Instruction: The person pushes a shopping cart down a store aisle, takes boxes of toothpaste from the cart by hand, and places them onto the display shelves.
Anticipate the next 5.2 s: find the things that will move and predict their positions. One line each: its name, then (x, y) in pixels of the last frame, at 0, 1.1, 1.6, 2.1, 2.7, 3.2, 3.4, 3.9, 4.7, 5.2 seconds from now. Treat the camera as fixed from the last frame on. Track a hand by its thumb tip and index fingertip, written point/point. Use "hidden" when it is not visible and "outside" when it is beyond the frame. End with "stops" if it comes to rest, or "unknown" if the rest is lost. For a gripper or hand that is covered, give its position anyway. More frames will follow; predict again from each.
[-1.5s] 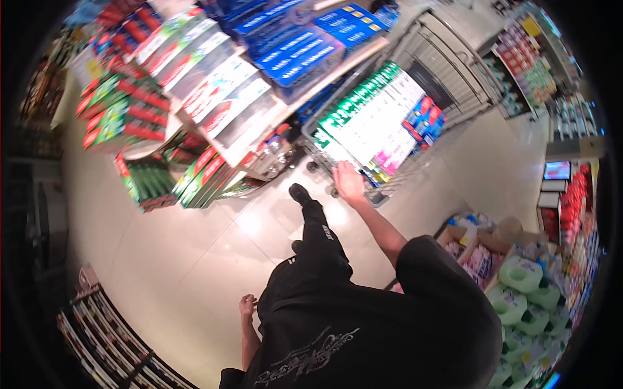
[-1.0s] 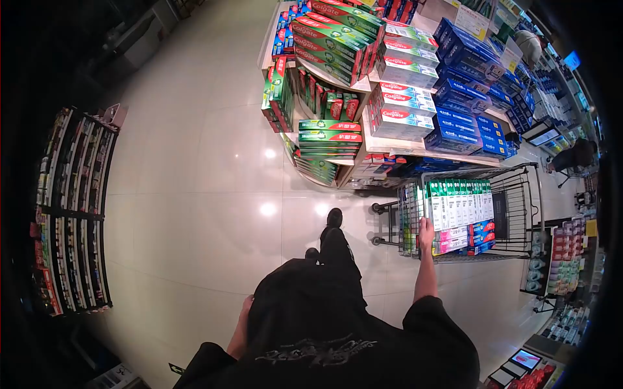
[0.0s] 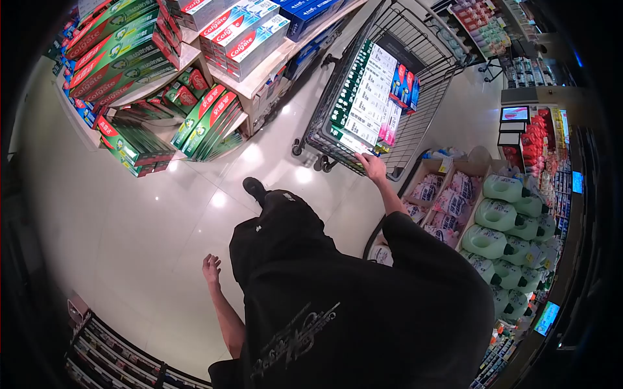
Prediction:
metal shopping cart: (382, 95) (363, 148) (331, 200) (297, 217) (247, 239) (232, 217) (226, 214) (185, 200) (127, 150) (109, 137)
left hand: (212, 256)/(210, 254) (239, 320)/(239, 317) (227, 315)/(228, 313) (172, 328)/(173, 324) (145, 326)/(148, 323) (110, 304)/(113, 301) (113, 295)/(116, 292) (85, 271)/(89, 270) (54, 230)/(58, 231) (55, 210)/(59, 210)
right hand: (357, 155)/(361, 160) (318, 223)/(325, 221) (274, 245)/(280, 237) (233, 242)/(239, 234) (188, 246)/(199, 240) (170, 221)/(184, 225) (164, 215)/(178, 219) (133, 207)/(149, 212) (94, 165)/(108, 175) (86, 153)/(96, 159)

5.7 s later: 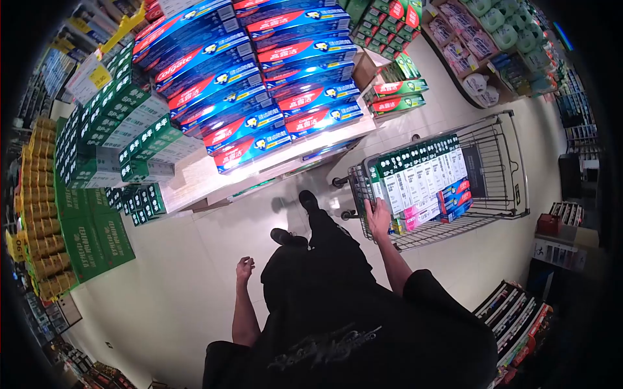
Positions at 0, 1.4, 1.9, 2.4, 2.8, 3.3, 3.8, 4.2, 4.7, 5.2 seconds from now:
blue and red Colgate toothpaste box: (458, 210) (461, 209) (460, 210) (460, 212) (461, 212) (474, 215) (421, 165) (332, 201) (327, 174) (293, 170)
left hand: (251, 257)/(249, 256) (252, 220)/(249, 218) (255, 214)/(249, 213) (252, 224)/(247, 223) (254, 223)/(248, 221) (285, 207)/(281, 204) (342, 172)/(340, 161) (297, 190)/(295, 186) (287, 187)/(299, 188) (312, 181)/(334, 179)
right hand: (367, 201)/(375, 203) (444, 216)/(447, 218) (443, 212)/(443, 217) (452, 205)/(457, 214) (451, 208)/(458, 215) (479, 209)/(485, 217) (443, 176)/(440, 171) (351, 174)/(346, 170) (359, 156)/(342, 118) (325, 205)/(317, 166)

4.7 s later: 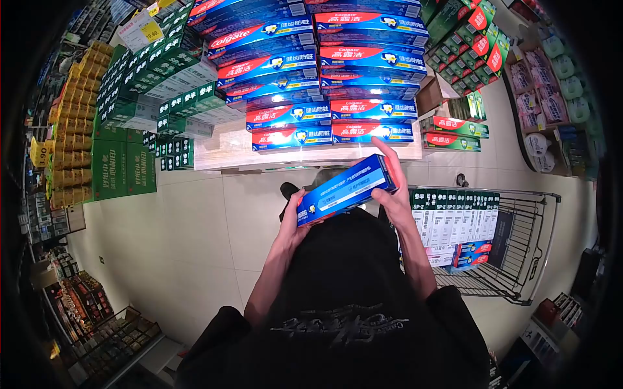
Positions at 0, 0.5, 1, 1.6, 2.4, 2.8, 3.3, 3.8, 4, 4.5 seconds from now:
blue and red Colgate toothpaste box: (345, 191) (315, 174) (312, 176) (367, 186) (304, 158) (284, 127) (281, 112) stops
left hand: (300, 189)/(313, 193) (328, 192)/(350, 198) (250, 186)/(274, 169) (337, 223)/(330, 193) (259, 161)/(263, 161) (261, 143)/(243, 129) (255, 130)/(239, 116) (255, 126)/(236, 111) (254, 125)/(233, 109) (255, 124)/(230, 108)
right hand: (371, 194)/(374, 144) (324, 224)/(333, 182) (333, 217)/(342, 183) (392, 186)/(379, 154) (350, 155)/(354, 141) (316, 137)/(334, 110) (315, 122)/(332, 99) stops

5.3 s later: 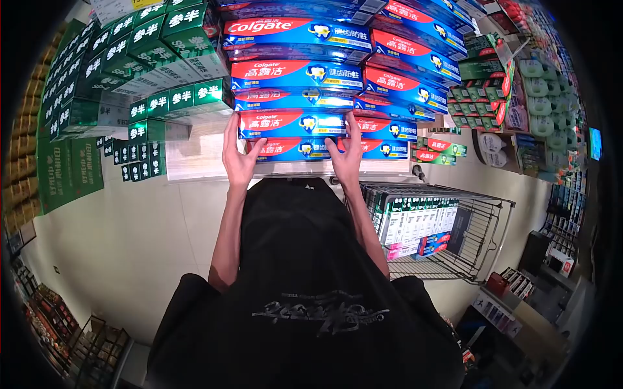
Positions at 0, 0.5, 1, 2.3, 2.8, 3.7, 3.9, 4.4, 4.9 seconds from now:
blue and red Colgate toothpaste box: (434, 248) (434, 248) (434, 248) (434, 248) (434, 248) (438, 247) (436, 248) (443, 251) (446, 218)
left hand: (264, 140)/(237, 115) (267, 138)/(238, 114) (265, 140)/(232, 114) (266, 138)/(235, 113) (275, 139)/(245, 117) (288, 216)/(281, 208) (295, 207)/(284, 201) (332, 204)/(323, 194) (359, 207)/(355, 192)
right hand: (327, 141)/(349, 113) (451, 123)/(444, 113) (448, 116)/(438, 104) (429, 119)/(425, 113) (430, 162)/(428, 150) (425, 240)/(423, 254) (423, 240)/(423, 252) (437, 248)/(431, 253) (427, 231)/(429, 227)

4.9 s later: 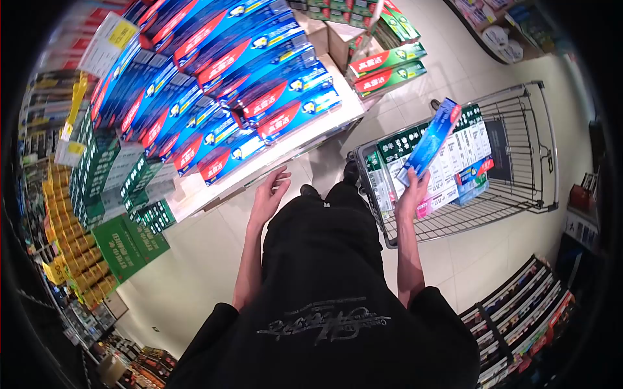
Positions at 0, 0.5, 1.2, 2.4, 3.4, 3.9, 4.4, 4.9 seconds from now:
blue and red Colgate toothpaste box: (430, 141) (226, 232) (212, 179) (217, 164) (220, 162) (225, 157) (221, 160) (221, 161)
left hand: (288, 181)/(285, 169) (194, 232)/(198, 216) (206, 191)/(197, 185) (210, 185)/(180, 176) (199, 170)/(173, 167) (201, 166)/(177, 162) (200, 167)/(177, 163) (194, 166)/(177, 161)
right hand: (412, 170)/(420, 163) (265, 248)/(251, 221) (242, 175)/(227, 155) (244, 158)/(247, 123) (244, 146)/(245, 117) (242, 147)/(242, 113) (243, 147)/(249, 112) (327, 148)/(330, 137)

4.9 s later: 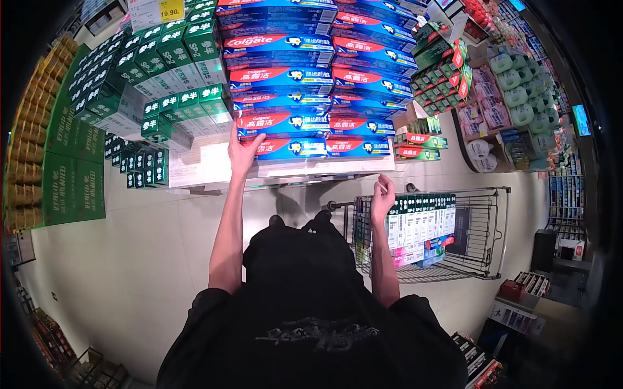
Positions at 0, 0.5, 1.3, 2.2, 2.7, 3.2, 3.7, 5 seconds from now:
blue and red Colgate toothpaste box: (439, 243) (439, 243) (439, 243) (439, 243) (439, 243) (441, 241) (445, 244) (299, 242)
left hand: (264, 135)/(239, 119) (249, 152)/(237, 139) (246, 136)/(246, 129) (247, 238)/(245, 235) (283, 216)/(276, 214) (309, 216)/(300, 213) (315, 210)/(306, 207) (251, 227)/(244, 213)
right hand: (378, 183)/(382, 176) (361, 208)/(368, 194) (316, 152)/(336, 129) (396, 244)/(395, 242) (424, 249)/(425, 254) (430, 239)/(430, 250) (438, 246)/(434, 249) (337, 246)/(328, 235)

